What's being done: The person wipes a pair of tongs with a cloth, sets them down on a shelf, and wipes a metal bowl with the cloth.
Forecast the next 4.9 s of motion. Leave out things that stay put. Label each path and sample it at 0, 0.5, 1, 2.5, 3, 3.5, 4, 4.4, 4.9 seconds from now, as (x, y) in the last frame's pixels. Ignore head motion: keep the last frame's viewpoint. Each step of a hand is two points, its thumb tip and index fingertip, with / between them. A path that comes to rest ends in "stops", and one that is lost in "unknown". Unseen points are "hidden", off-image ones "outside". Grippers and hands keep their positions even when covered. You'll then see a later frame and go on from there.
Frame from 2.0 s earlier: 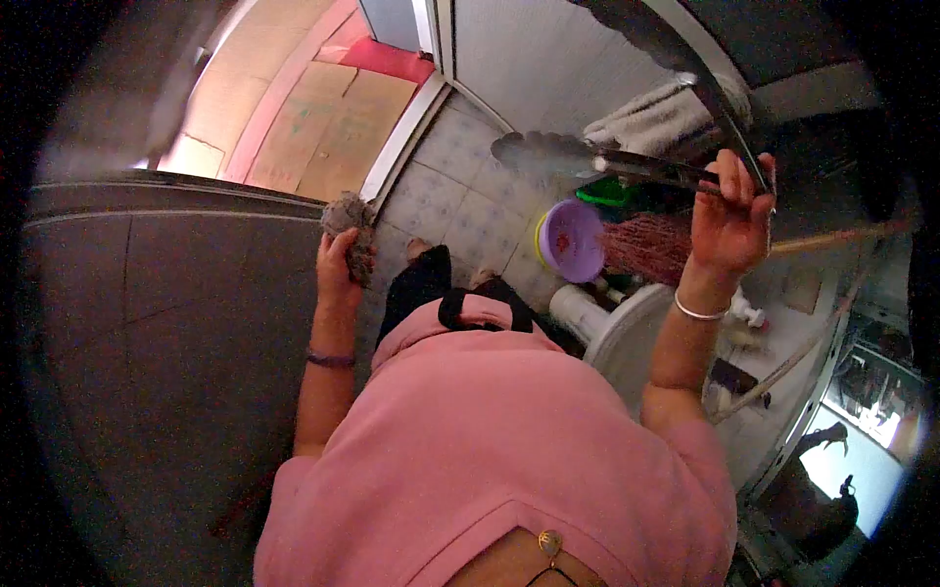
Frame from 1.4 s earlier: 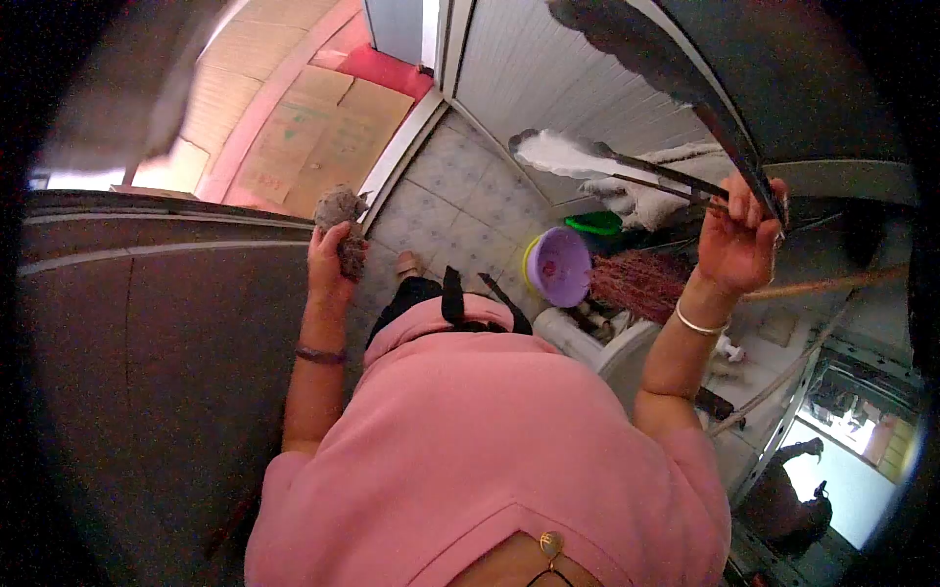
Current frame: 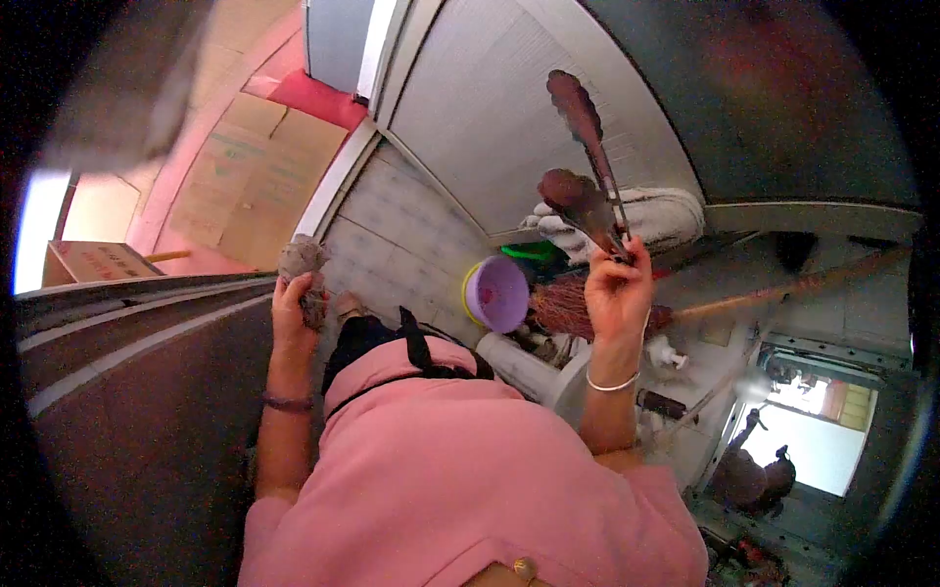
metal tongs: (590, 176) (581, 217) (595, 208) (535, 211) (519, 210) (514, 224) (507, 224) (504, 216) (511, 204)
gray cloth: (304, 273) (320, 250) (351, 217) (418, 161) (478, 166) (479, 194) (450, 214) (443, 214) (446, 201)
left hand: (307, 275)/(305, 267) (322, 254)/(322, 247) (352, 218)/(351, 215) (404, 148)/(400, 146) (470, 145)/(482, 133) (473, 173)/(481, 161) (458, 177)/(465, 171) (463, 185)/(463, 182) (437, 173)/(448, 162)
right hand: (636, 240)/(631, 243) (586, 275)/(567, 257) (600, 259)/(578, 242) (579, 257)/(566, 245) (574, 257)/(559, 243) (515, 250)/(523, 226) (511, 241)/(517, 220) (511, 238)/(514, 212) (517, 228)/(521, 212)

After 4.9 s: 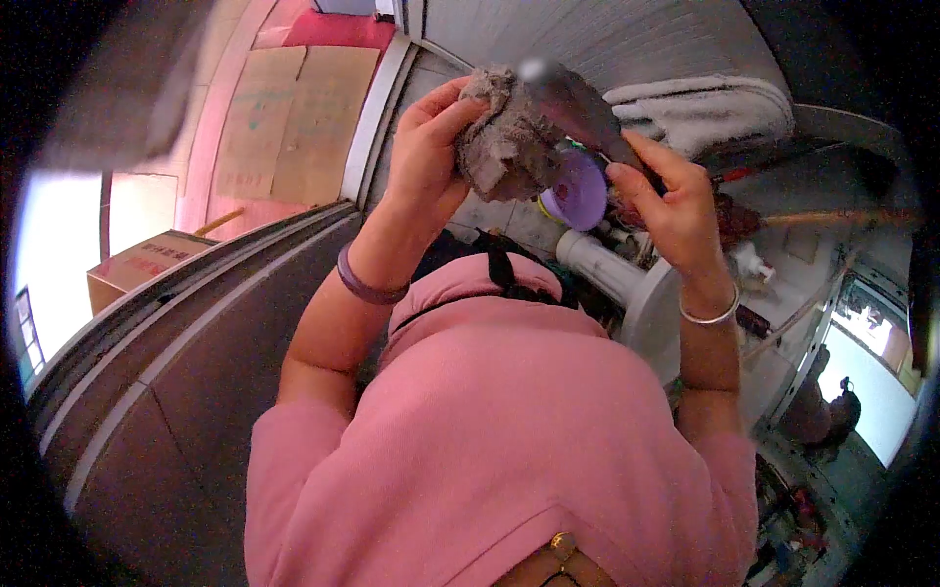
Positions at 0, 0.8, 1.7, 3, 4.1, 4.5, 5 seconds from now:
metal tongs: (602, 132) (482, 97) (223, 45) hidden hidden hidden hidden
gray cloth: (507, 135) (398, 108) (198, 74) hidden hidden hidden hidden
left hand: (484, 99)/(498, 79) (392, 67)/(401, 56) (184, 72)/(188, 66) unknown
right hand: (616, 169)/(615, 140) (503, 124)/(498, 84) (228, 48)/(228, 35) unknown

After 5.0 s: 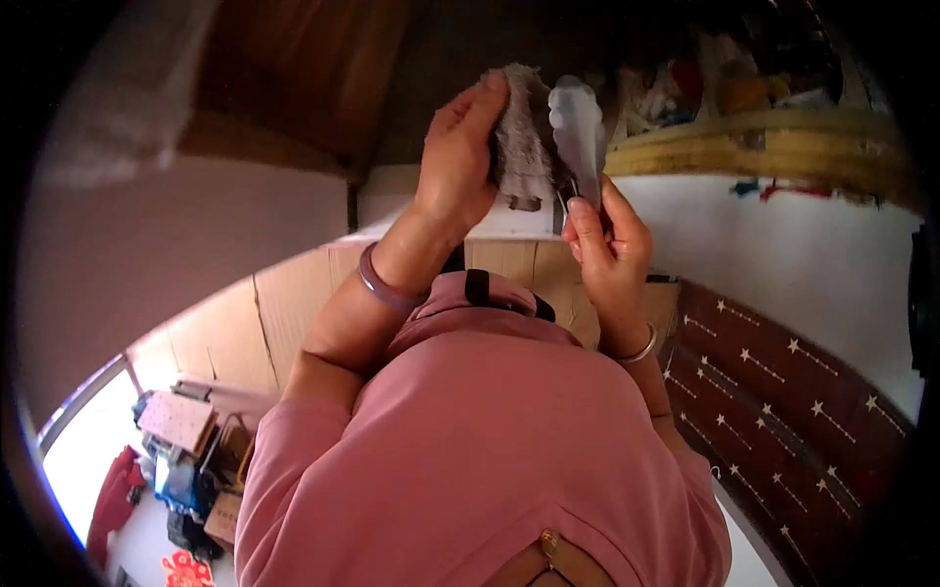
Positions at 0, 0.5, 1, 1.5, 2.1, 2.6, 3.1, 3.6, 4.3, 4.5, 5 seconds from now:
metal tongs: (582, 161) outside outside hidden hidden hidden hidden hidden hidden hidden hidden
gray cloth: (521, 135) outside hidden hidden hidden hidden hidden hidden hidden hidden hidden
left hand: (499, 82)/(525, 87) outside unknown
right hand: (573, 206)/(580, 174) outside outside unknown

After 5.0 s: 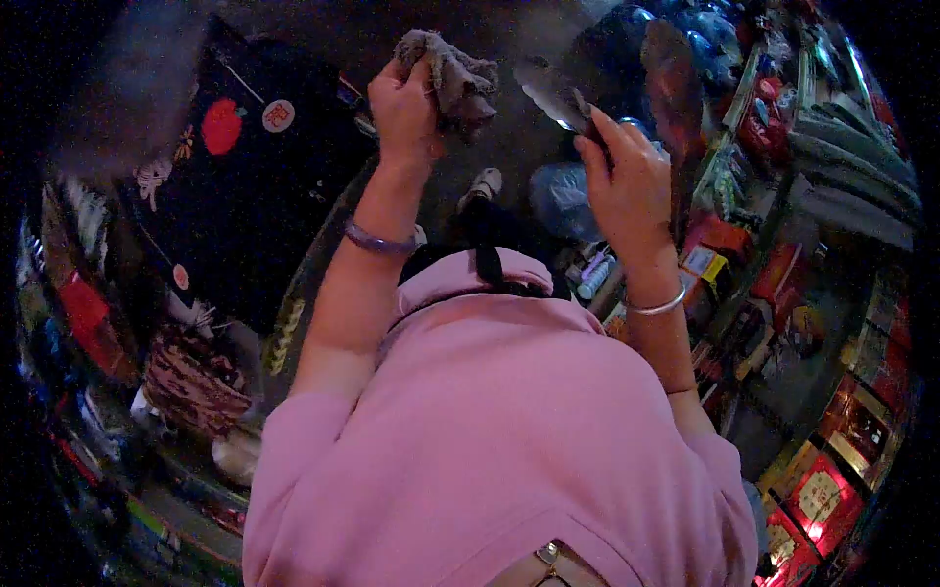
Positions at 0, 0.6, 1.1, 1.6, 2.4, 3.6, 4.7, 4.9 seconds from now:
metal tongs: (617, 117) (652, 148) (631, 140) (601, 147) (647, 170) (515, 217) (516, 186) (541, 179)
gray cloth: (452, 82) (532, 120) (526, 116) (475, 108) (514, 135) (554, 237) (516, 245) (498, 261)
left hand: (429, 55)/(438, 49) (526, 96)/(533, 96) (515, 97)/(510, 92) (464, 78)/(468, 76) (497, 92)/(498, 74) (577, 224)/(574, 205) (525, 246)/(524, 243) (501, 246)/(510, 241)
right hand: (582, 139)/(591, 111) (607, 170)/(612, 139) (588, 162)/(588, 129) (696, 219)/(711, 174) (714, 220)/(681, 196) (611, 145)/(594, 144) (630, 124)/(607, 120) (642, 118)/(622, 121)

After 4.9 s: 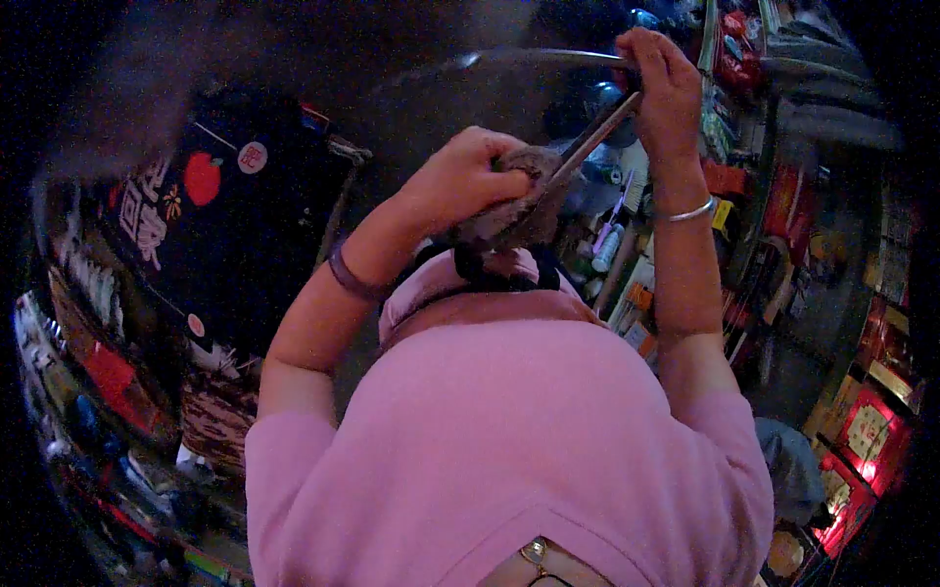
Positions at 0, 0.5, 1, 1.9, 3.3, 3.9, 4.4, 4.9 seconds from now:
metal tongs: (551, 110) (549, 76) (515, 128) (496, 137) (522, 141) (541, 142) (570, 127) (552, 142)
gray cloth: (521, 198) (461, 87) (416, 79) (419, 93) (423, 93) (398, 102) (445, 115) (406, 80)
left hand: (523, 180)/(531, 177) (445, 70)/(451, 54) (410, 73)/(404, 54) (410, 87)/(409, 69) (423, 87)/(406, 62) (375, 77)/(369, 57) (446, 104)/(437, 81) (397, 61)/(402, 49)
right hand: (637, 36)/(619, 44) (582, 116)/(553, 129) (540, 184)/(505, 188) (506, 191)/(476, 202) (554, 200)/(515, 218) (572, 202)/(532, 216) (579, 190)/(532, 201) (562, 211)/(525, 221)

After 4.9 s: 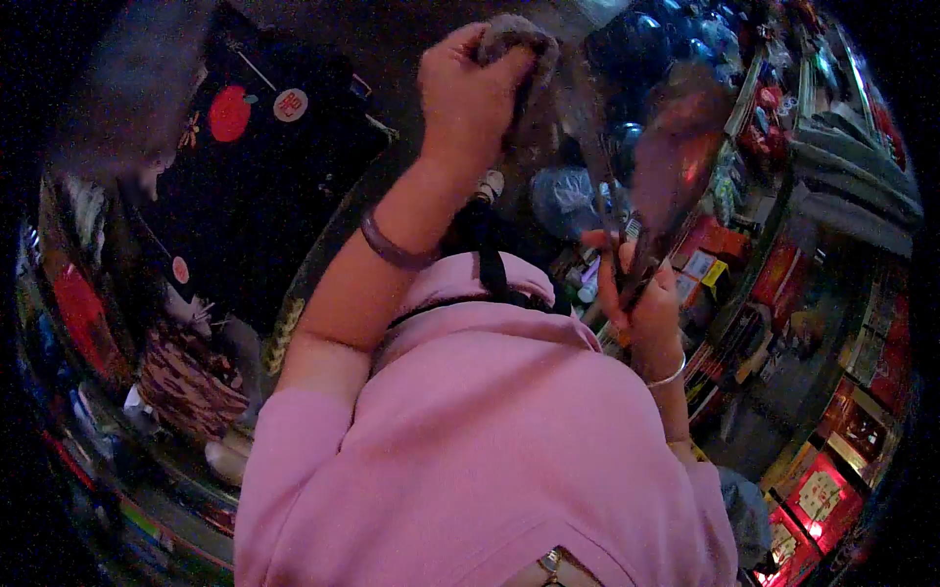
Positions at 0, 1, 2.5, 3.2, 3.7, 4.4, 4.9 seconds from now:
metal tongs: (634, 176) (652, 174) (550, 162) (594, 189) (584, 203) (584, 191) (581, 217)
gray cloth: (526, 73) (550, 76) (580, 114) (465, 135) (457, 168) (500, 144) (539, 155)
left hand: (525, 52)/(531, 42) (548, 55)/(543, 49) (587, 102)/(586, 92) (422, 116)/(464, 106) (425, 148)/(457, 135) (490, 125)/(504, 111) (542, 133)/(542, 119)
right hand: (630, 242)/(588, 242) (633, 242)/(585, 237) (621, 179)/(608, 186) (649, 232)/(657, 204) (637, 268)/(651, 241) (636, 264)/(648, 240) (588, 252)/(601, 220)

